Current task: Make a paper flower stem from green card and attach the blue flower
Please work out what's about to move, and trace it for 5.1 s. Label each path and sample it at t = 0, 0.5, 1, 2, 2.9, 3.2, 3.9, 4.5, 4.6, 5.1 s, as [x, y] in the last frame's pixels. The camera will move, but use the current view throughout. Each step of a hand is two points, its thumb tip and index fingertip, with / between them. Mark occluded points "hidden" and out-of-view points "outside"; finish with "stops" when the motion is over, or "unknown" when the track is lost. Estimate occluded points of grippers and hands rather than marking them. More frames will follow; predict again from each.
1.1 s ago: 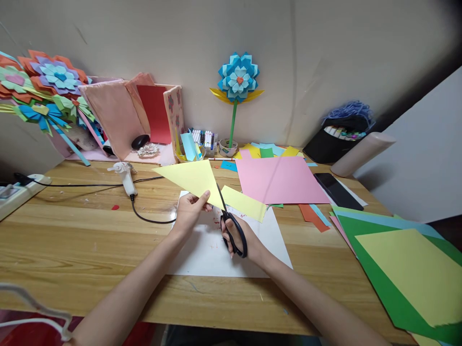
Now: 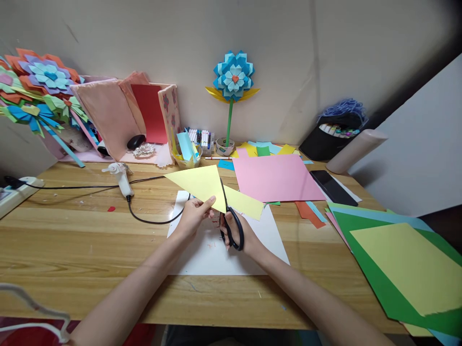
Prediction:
yellow paper square: [202, 185] [205, 186] [210, 189] [208, 185] [217, 202] [222, 207] [218, 217] [220, 225] [220, 226] [224, 223]
black scissors: [230, 220] [233, 217] [237, 211] [276, 189] stops
yellow paper strip: [245, 203] [245, 203] [245, 203] [255, 179] [252, 182] stops
left hand: [218, 197]/[215, 209] [220, 200]/[214, 215] [224, 203]/[217, 219] [216, 197]/[213, 201] [201, 188]/[212, 186] unknown
right hand: [224, 211]/[222, 224] [228, 209]/[223, 222] [234, 201]/[229, 215] [253, 183]/[257, 174] [236, 210]/[231, 204] [246, 197]/[245, 182] [244, 216]/[238, 220] [232, 211]/[237, 215] [232, 211]/[237, 216] [231, 209]/[232, 215]

